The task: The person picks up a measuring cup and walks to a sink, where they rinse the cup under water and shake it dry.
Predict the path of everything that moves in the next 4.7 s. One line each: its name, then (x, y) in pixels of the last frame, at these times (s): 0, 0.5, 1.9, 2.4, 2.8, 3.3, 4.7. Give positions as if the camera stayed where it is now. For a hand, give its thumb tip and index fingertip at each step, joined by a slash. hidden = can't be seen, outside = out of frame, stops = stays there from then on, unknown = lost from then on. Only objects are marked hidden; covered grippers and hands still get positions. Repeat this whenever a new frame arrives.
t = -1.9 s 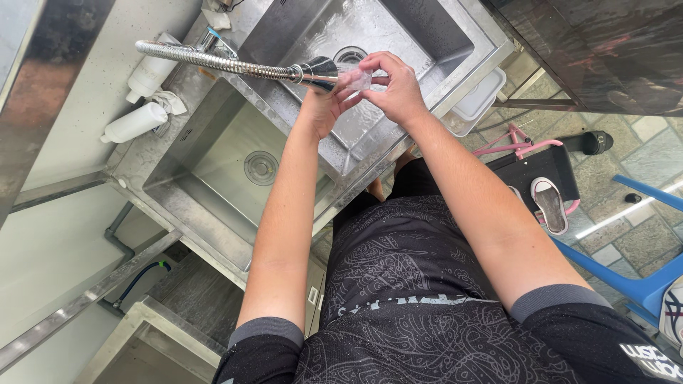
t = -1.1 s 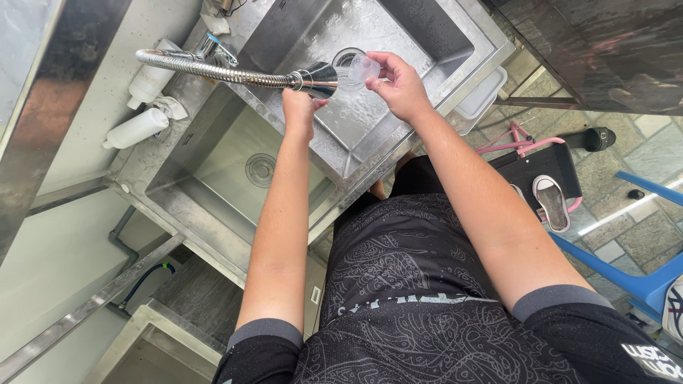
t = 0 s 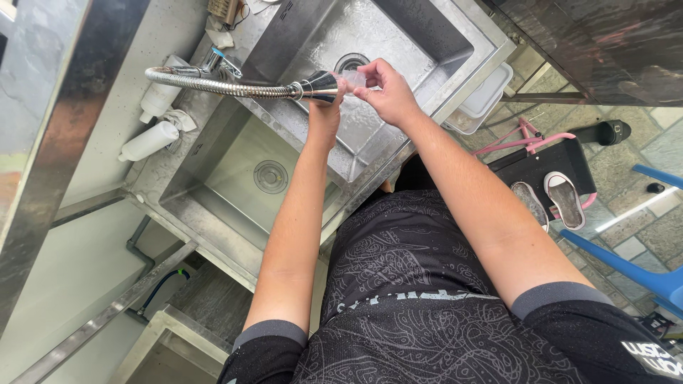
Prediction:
small clear plastic measuring cup: (354, 80) (353, 82) (359, 87) (359, 92) (356, 88) (371, 80) (385, 82)
left hand: (345, 84)/(335, 73) (346, 83)/(350, 77) (345, 94)/(343, 79) (350, 92)/(348, 82) (349, 90)/(344, 82) (354, 85)/(354, 76) (378, 73)/(369, 60)
right hand: (356, 90)/(361, 72) (359, 92)/(362, 75) (369, 73)/(353, 76) (366, 77)/(352, 82) (366, 79)/(358, 73) (386, 69)/(375, 60) (412, 52)/(382, 78)

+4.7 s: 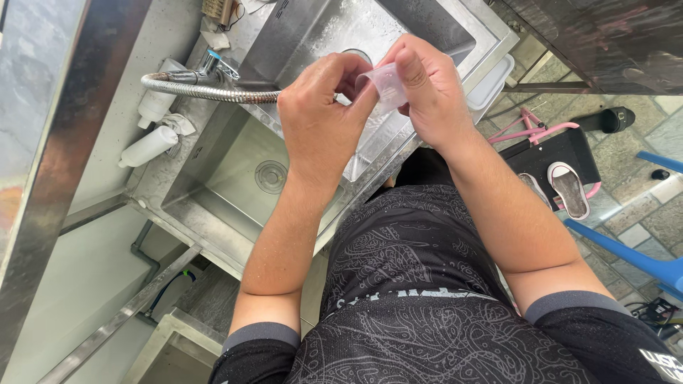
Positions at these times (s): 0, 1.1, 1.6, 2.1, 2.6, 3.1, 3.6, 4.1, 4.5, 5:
small clear plastic measuring cup: (386, 85) (376, 71) (376, 82) (373, 81) (371, 82) (390, 61) (401, 58) (376, 71) (362, 85) (354, 94)
left hand: (379, 76)/(369, 63) (342, 95)/(364, 83) (356, 108)/(367, 105) (351, 99)/(364, 98) (347, 103)/(380, 91) (385, 88)/(398, 56) (402, 83)/(405, 51) (375, 100)/(365, 82) (344, 100)/(361, 83) (337, 109)/(361, 92)
right hand: (414, 54)/(383, 79) (386, 108)/(395, 53) (383, 115)/(391, 58) (379, 113)/(391, 57) (380, 119)/(389, 67) (407, 94)/(396, 35) (421, 27)/(401, 50) (385, 98)/(364, 46) (369, 112)/(349, 60) (362, 120)/(341, 71)

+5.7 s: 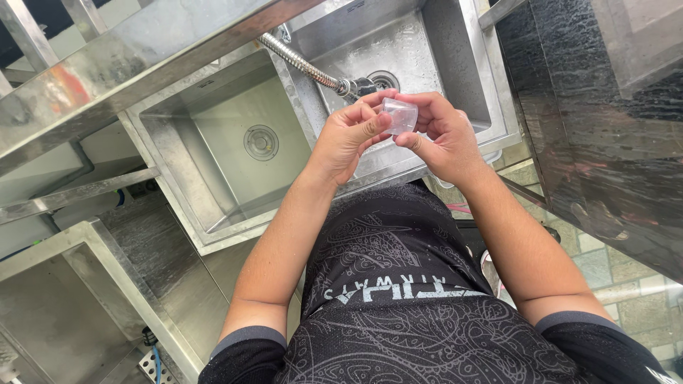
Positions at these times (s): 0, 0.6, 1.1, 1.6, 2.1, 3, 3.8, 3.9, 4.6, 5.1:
small clear plastic measuring cup: (399, 116) (407, 112) (419, 113) (412, 123) (414, 134) (407, 129) (407, 122) (403, 121) (407, 125) (432, 112)
left hand: (381, 114)/(384, 123) (384, 111)/(391, 122) (367, 120)/(354, 141) (406, 136)/(374, 121) (404, 151)/(377, 133) (398, 149)/(374, 128) (397, 143)/(374, 128) (396, 140)/(370, 122) (377, 122)/(367, 116) (358, 119)/(356, 132)
right hand: (395, 140)/(400, 100) (410, 129)/(410, 97) (437, 116)/(409, 104) (420, 143)/(423, 120) (422, 160)/(418, 126) (409, 159)/(415, 116) (406, 159)/(414, 100) (401, 150)/(409, 100) (406, 149)/(409, 105) (454, 114)/(436, 84)

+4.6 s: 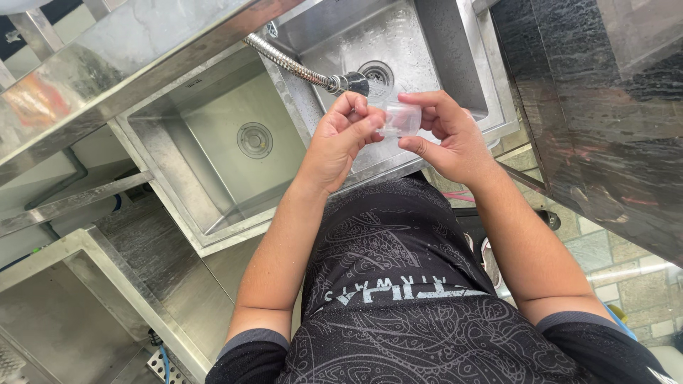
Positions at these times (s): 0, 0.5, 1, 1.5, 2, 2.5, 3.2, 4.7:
small clear plastic measuring cup: (401, 119) (427, 104) (379, 93) (379, 101) (378, 100) (385, 91) (382, 97) (398, 101)
left hand: (370, 117)/(359, 111) (352, 112)/(351, 125) (371, 98)/(371, 86) (371, 104)/(371, 93) (378, 118)/(381, 112) (359, 101)/(356, 93) (377, 96)/(372, 93) (393, 118)/(389, 86)
right hand: (401, 145)/(402, 99) (450, 106)/(431, 74) (391, 87)/(384, 81) (383, 97)/(382, 90) (383, 93)/(378, 92) (389, 84)/(386, 76) (389, 110)/(383, 83) (412, 106)/(402, 82)

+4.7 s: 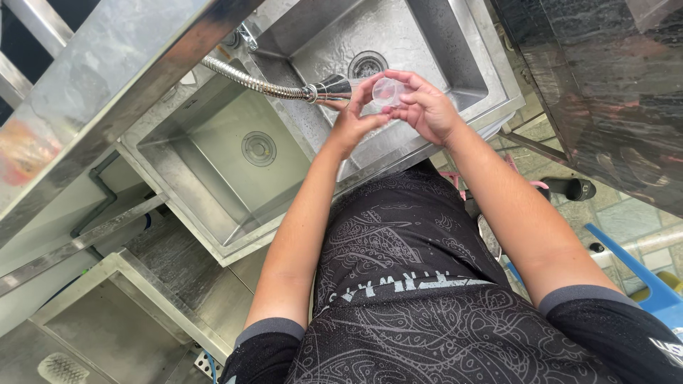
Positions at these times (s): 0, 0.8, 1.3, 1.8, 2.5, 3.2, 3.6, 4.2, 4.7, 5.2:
small clear plastic measuring cup: (388, 95) (362, 98) (359, 95) (365, 95) (365, 89) (360, 97) (361, 110) (369, 99) (361, 99) (360, 104)
left hand: (385, 113)/(377, 80) (362, 108)/(361, 84) (357, 94)/(360, 77) (362, 93)/(364, 76) (327, 97)/(334, 99) (328, 101)/(332, 101) (346, 100)/(349, 96) (342, 99)/(344, 96) (331, 97)/(345, 100) (354, 111)/(353, 101)
right hand: (403, 99)/(390, 74) (369, 109)/(359, 104) (374, 120)/(363, 100) (375, 104)/(366, 100) (368, 84)/(370, 97) (352, 106)/(360, 100) (358, 125)/(356, 110) (371, 103)/(376, 101) (369, 95)/(376, 105) (362, 118)/(356, 93)

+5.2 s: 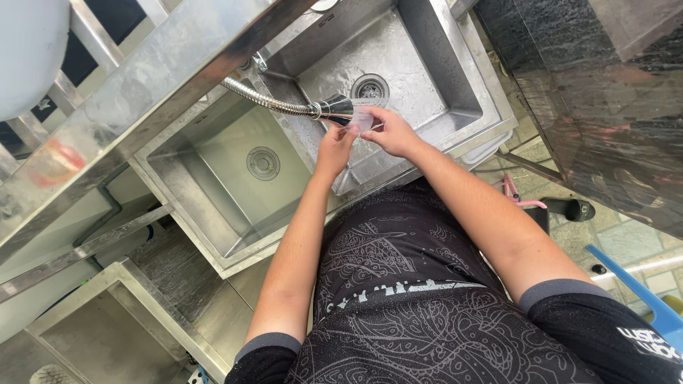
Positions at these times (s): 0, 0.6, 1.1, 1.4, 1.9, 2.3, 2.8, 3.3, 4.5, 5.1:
small clear plastic measuring cup: (361, 123) (365, 116) (362, 106) (365, 114) (365, 113) (360, 108) (360, 110) (363, 108) stops
left hand: (355, 129)/(355, 120) (358, 121)/(361, 114) (355, 115)/(358, 109) (356, 112)/(357, 105) (353, 112)/(365, 111) (363, 116)/(361, 109) (363, 116)/(362, 109) (365, 115)/(366, 110) (365, 117)/(362, 113) (342, 101)/(351, 100)
right hand: (363, 136)/(358, 112) (370, 128)/(361, 108) (364, 116)/(360, 102) (371, 122)/(361, 101) (369, 124)/(362, 105) (366, 107)/(365, 107) (366, 109)/(362, 104) (370, 104)/(369, 108) (370, 117)/(366, 98) (375, 102)/(366, 97)

